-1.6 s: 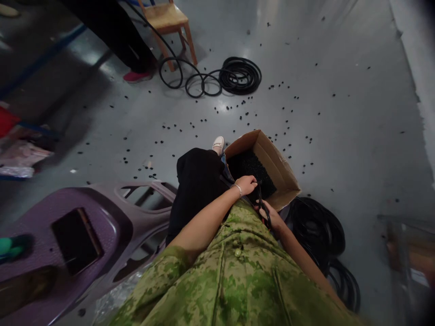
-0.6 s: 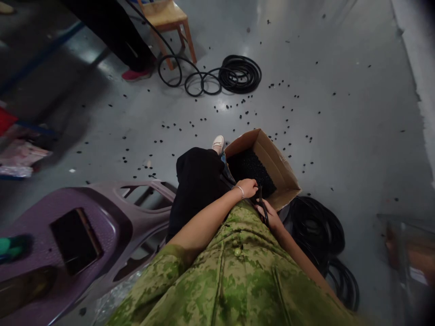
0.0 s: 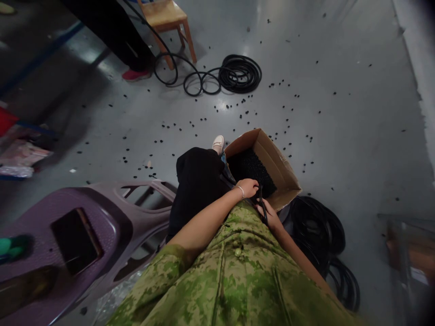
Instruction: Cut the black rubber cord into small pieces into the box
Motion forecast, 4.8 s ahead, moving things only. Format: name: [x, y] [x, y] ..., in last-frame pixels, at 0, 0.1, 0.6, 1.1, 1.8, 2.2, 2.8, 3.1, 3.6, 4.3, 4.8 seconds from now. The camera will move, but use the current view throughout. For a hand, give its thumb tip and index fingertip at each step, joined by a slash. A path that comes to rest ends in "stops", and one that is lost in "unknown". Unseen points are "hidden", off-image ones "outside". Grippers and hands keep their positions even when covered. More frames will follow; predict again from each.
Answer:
right hand: [257, 205]/[256, 199] [257, 205]/[256, 199] [257, 205]/[256, 200] [257, 206]/[256, 199] [257, 206]/[256, 199] [260, 206]/[257, 198] [260, 213]/[255, 200] [262, 214]/[253, 199] [259, 208]/[255, 200] stops

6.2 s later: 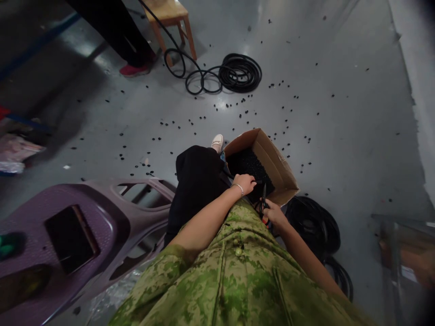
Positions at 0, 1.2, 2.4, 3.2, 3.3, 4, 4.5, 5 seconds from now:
right hand: [262, 211]/[257, 201] [263, 205]/[259, 199] [258, 203]/[257, 197] [256, 204]/[256, 198] [255, 204]/[256, 198] [255, 204]/[255, 197] [257, 204]/[257, 197] [261, 205]/[256, 198]

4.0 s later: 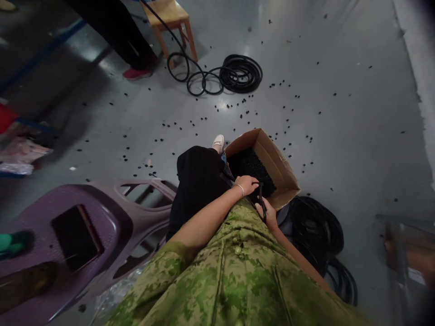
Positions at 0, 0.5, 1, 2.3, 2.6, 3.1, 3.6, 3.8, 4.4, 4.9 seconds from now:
right hand: [256, 204]/[256, 197] [258, 204]/[258, 197] [262, 205]/[257, 198] [259, 208]/[256, 199] [259, 208]/[256, 200] [259, 208]/[257, 199] [258, 206]/[256, 199] [258, 205]/[256, 198] [261, 211]/[259, 197] [264, 208]/[260, 202]

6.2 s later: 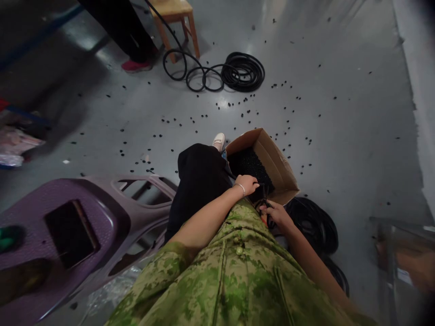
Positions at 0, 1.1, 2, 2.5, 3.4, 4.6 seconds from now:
black-handled scissors: [265, 201] [262, 201] [261, 196] [259, 194] [260, 194] [261, 198]
right hand: [264, 209]/[262, 209] [260, 206]/[256, 204] [255, 202]/[255, 197] [253, 200]/[253, 198] [256, 201]/[254, 198] [259, 216]/[252, 197]

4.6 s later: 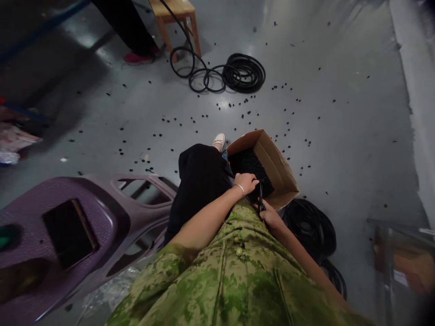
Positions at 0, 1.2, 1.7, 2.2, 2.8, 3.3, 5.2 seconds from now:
black rubber cord: [258, 181] [260, 184] [260, 183] [259, 187] [259, 187] [259, 188] [259, 192]
left hand: [258, 181]/[256, 182] [261, 182]/[259, 182] [259, 183]/[256, 184] [258, 188]/[255, 190] [259, 188]/[256, 189] [259, 187]/[257, 189] [259, 192]/[257, 194]

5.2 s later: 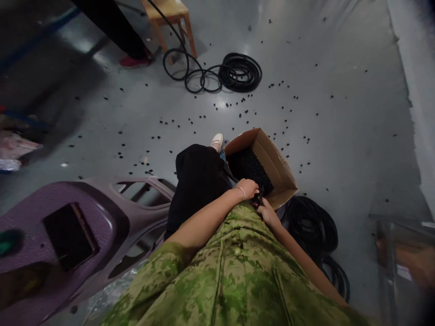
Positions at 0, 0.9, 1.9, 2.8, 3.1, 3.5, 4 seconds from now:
black rubber cord: [258, 190] [255, 185] stops
left hand: [257, 191]/[256, 192] [255, 186]/[252, 188] [256, 186]/[253, 187] stops

